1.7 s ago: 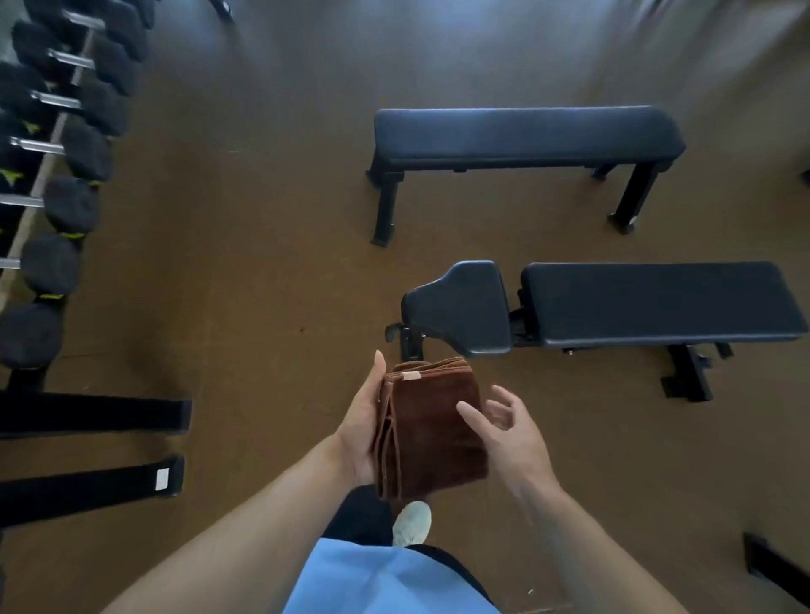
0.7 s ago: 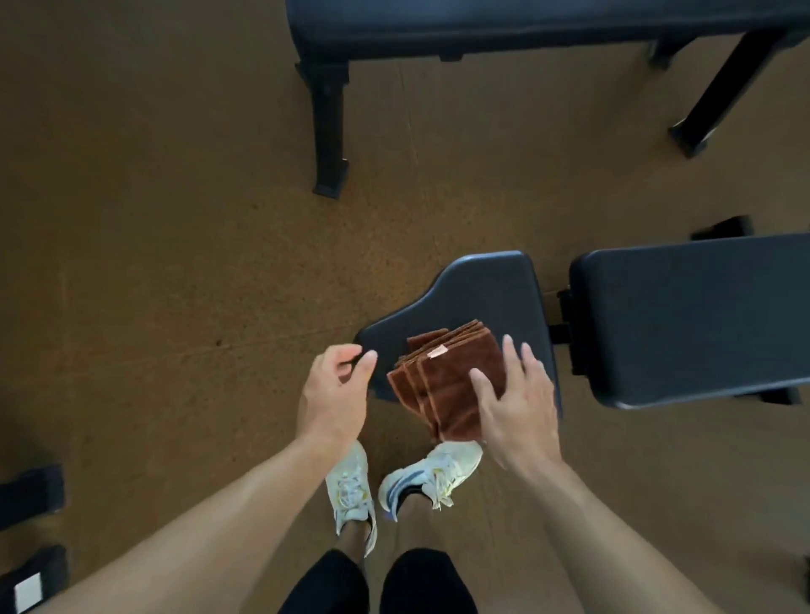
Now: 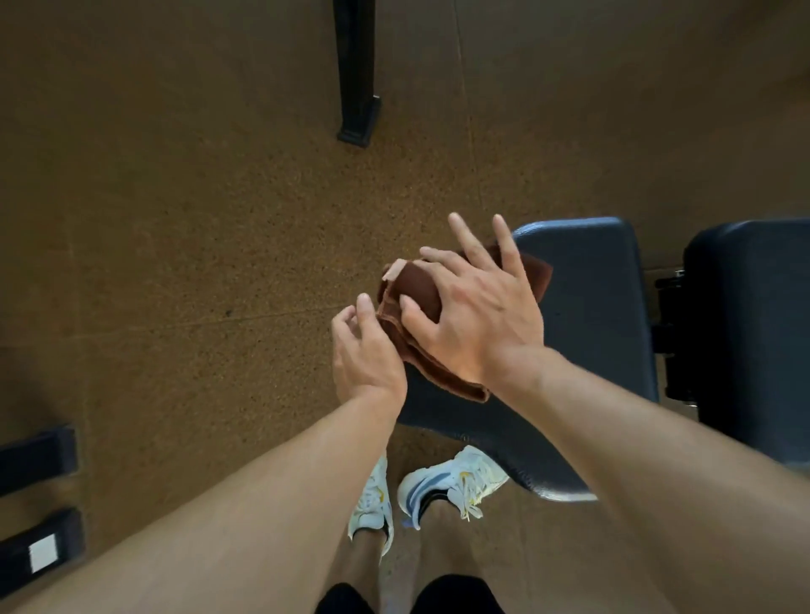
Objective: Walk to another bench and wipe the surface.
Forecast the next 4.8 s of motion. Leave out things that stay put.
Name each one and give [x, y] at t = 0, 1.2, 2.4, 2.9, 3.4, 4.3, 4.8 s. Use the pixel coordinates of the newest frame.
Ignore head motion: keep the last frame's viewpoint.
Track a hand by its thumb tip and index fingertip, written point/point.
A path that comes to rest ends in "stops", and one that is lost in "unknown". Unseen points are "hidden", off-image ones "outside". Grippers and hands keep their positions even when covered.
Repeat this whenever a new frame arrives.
brown folded towel: [456, 317] [580, 421] [418, 291] [430, 411] [628, 422] [600, 240] [622, 391]
left hand: [352, 297]/[354, 304] [413, 275]/[389, 278] [276, 365]/[245, 364] [408, 241]/[378, 227] [538, 351]/[440, 260] [542, 361]/[438, 263] [544, 361]/[437, 263]
right hand: [403, 292]/[418, 264] [516, 452]/[561, 383] [360, 310]/[396, 322] [420, 476]/[386, 434] [576, 404]/[627, 363] [601, 191]/[620, 177] [584, 406]/[623, 352]

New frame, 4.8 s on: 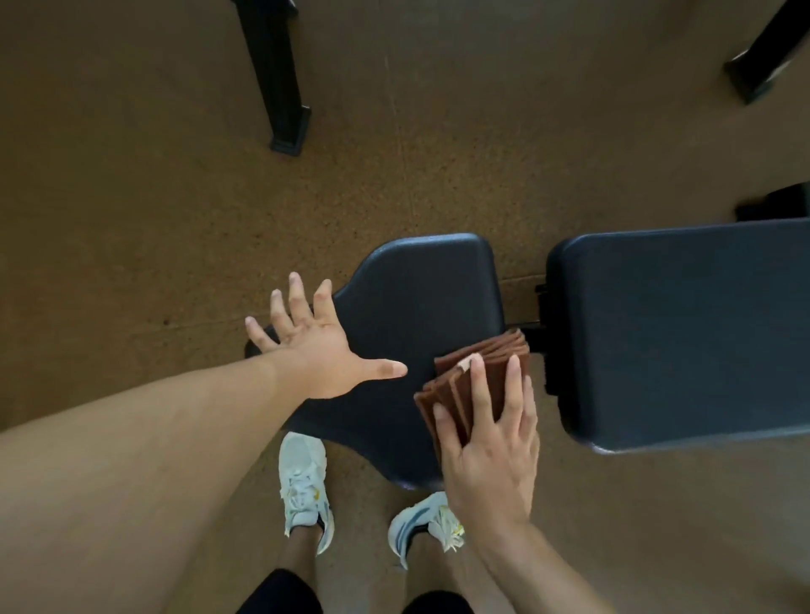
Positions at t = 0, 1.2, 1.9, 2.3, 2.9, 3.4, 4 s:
brown folded towel: [473, 391] [270, 374] [503, 529] [680, 459] [624, 317] [631, 406] [636, 352]
left hand: [407, 367]/[319, 278] [228, 495]/[174, 463] [367, 533]/[371, 500] [485, 456]/[484, 372] [548, 452]/[513, 318] [541, 450]/[502, 318] [544, 446]/[509, 322]
right hand: [441, 406]/[477, 356] [256, 462]/[255, 430] [520, 500]/[539, 474] [605, 456]/[674, 399] [573, 295]/[617, 240] [584, 432]/[569, 369] [593, 359]/[592, 295]

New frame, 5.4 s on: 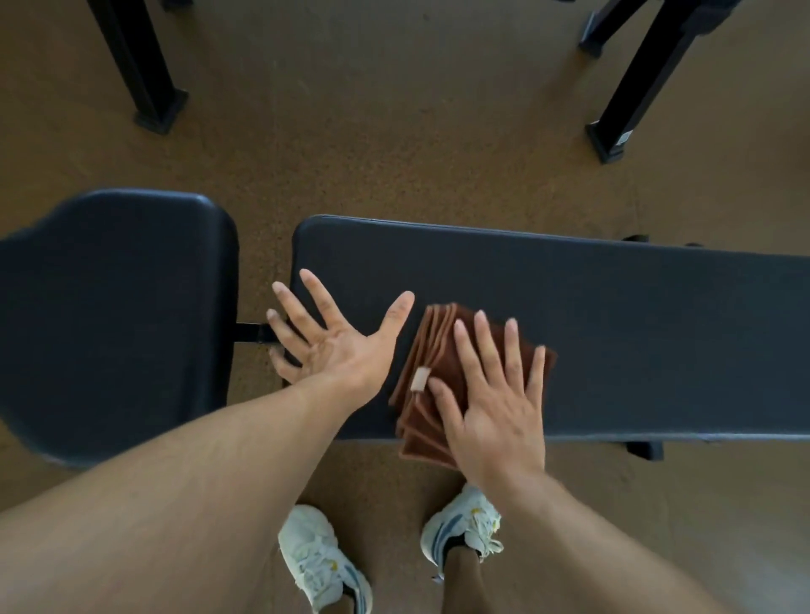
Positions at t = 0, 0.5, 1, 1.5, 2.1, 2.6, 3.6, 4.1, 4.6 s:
brown folded towel: [466, 386] [440, 256] [431, 259] [445, 277] [324, 409] [557, 377] [566, 276] [562, 366] [359, 386]
left hand: [406, 291]/[301, 270] [419, 311]/[303, 270] [431, 370]/[300, 270] [427, 372]/[300, 274] [250, 487]/[207, 473] [512, 366]/[449, 314] [558, 432]/[451, 324] [539, 428]/[447, 329] [374, 525]/[314, 474]
right hand: [438, 373]/[463, 319] [420, 208]/[429, 201] [388, 242]/[407, 211] [423, 289]/[420, 236] [329, 452]/[285, 409] [521, 380]/[552, 324] [538, 275]/[559, 227] [540, 383]/[544, 321] [340, 418]/[322, 358]

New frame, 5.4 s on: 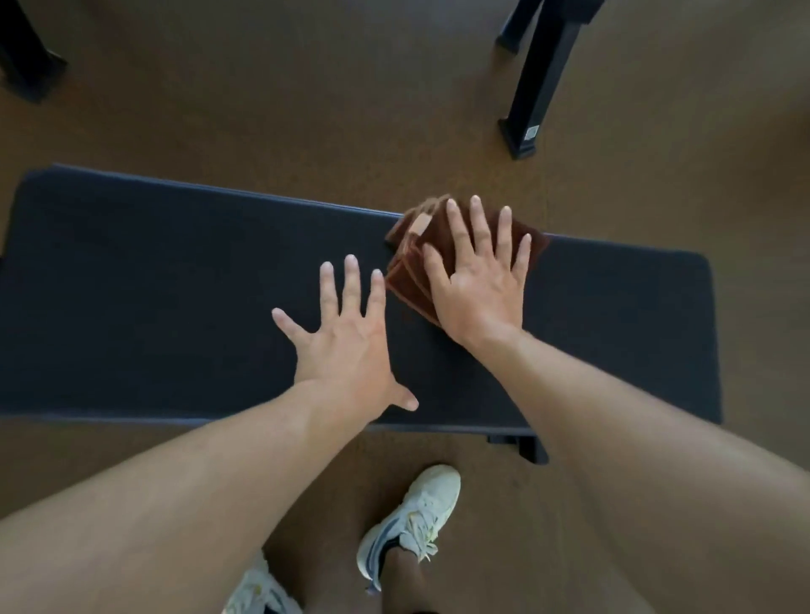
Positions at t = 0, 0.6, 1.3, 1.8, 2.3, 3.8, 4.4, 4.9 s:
brown folded towel: [462, 260] [462, 262] [413, 253] [467, 404] [584, 354] [712, 385] [722, 395] [663, 288]
left hand: [420, 397]/[373, 261] [424, 398]/[376, 264] [366, 432]/[340, 347] [323, 499]/[308, 410] [469, 405]/[477, 323] [649, 399]/[677, 269] [641, 398]/[676, 270] [593, 420]/[561, 339]
right hand: [428, 248]/[452, 206] [436, 251]/[448, 203] [365, 240]/[400, 193] [432, 434]/[439, 379] [554, 343]/[593, 310] [703, 390]/[718, 354] [710, 410]/[722, 369] [623, 282]/[641, 244]

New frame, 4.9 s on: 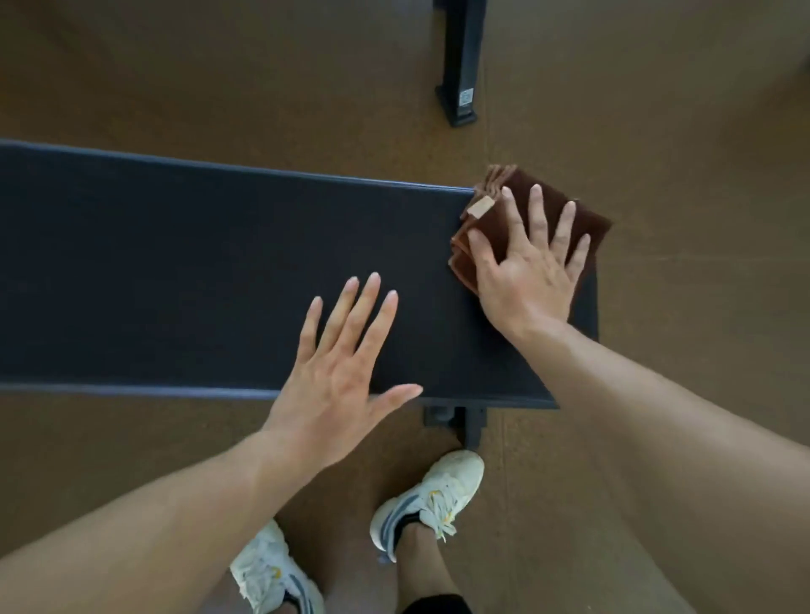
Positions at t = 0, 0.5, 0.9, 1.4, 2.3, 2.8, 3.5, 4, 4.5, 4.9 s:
brown folded towel: [525, 235] [450, 288] [372, 373] [300, 406] [579, 365] [554, 374] [502, 347] [501, 290] [538, 260] [396, 298]
left hand: [417, 381]/[384, 292] [277, 416]/[241, 316] [225, 403]/[249, 312] [282, 399]/[265, 330] [547, 383]/[542, 324] [465, 297]/[496, 313] [377, 318]/[360, 245] [414, 341]/[336, 221] [407, 338]/[335, 217] [225, 322]/[182, 213]
right hand: [475, 230]/[505, 189] [415, 305]/[430, 253] [335, 410]/[343, 361] [348, 376]/[285, 371] [569, 404]/[533, 352] [603, 367]/[559, 342] [467, 308]/[548, 325] [466, 310]/[485, 259] [522, 233]/[574, 215] [356, 288]/[400, 253]

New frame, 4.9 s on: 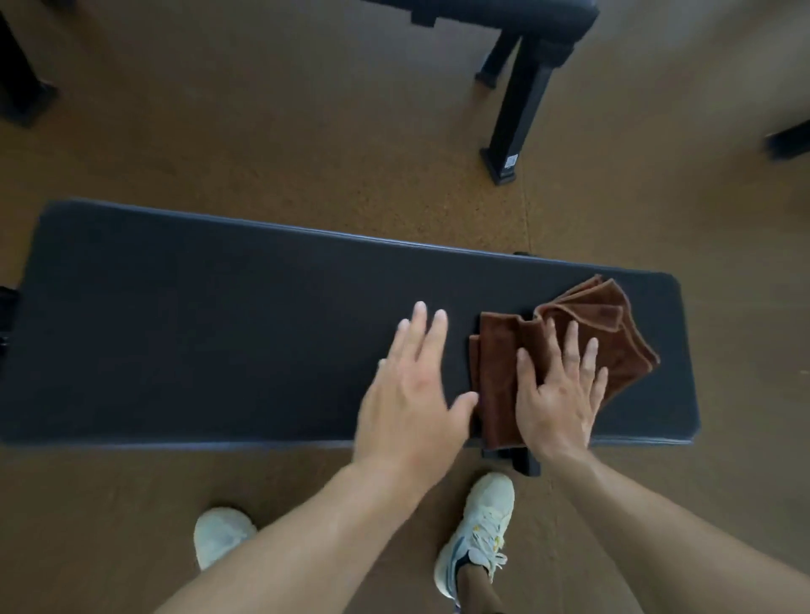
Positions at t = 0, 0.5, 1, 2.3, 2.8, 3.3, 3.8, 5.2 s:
brown folded towel: [557, 358] [359, 305] [653, 402] [112, 272] [491, 374] [333, 380] outside outside
left hand: [475, 388]/[439, 299] [330, 350]/[295, 259] [489, 428]/[459, 285] [53, 327]/outside [216, 406]/[145, 289] [203, 376]/[152, 290] outside outside
right hand: [524, 350]/[550, 319] [342, 291]/[340, 247] [680, 385]/[699, 365] [69, 255]/[82, 203] [456, 378]/[494, 347] [281, 402]/[320, 359] outside outside

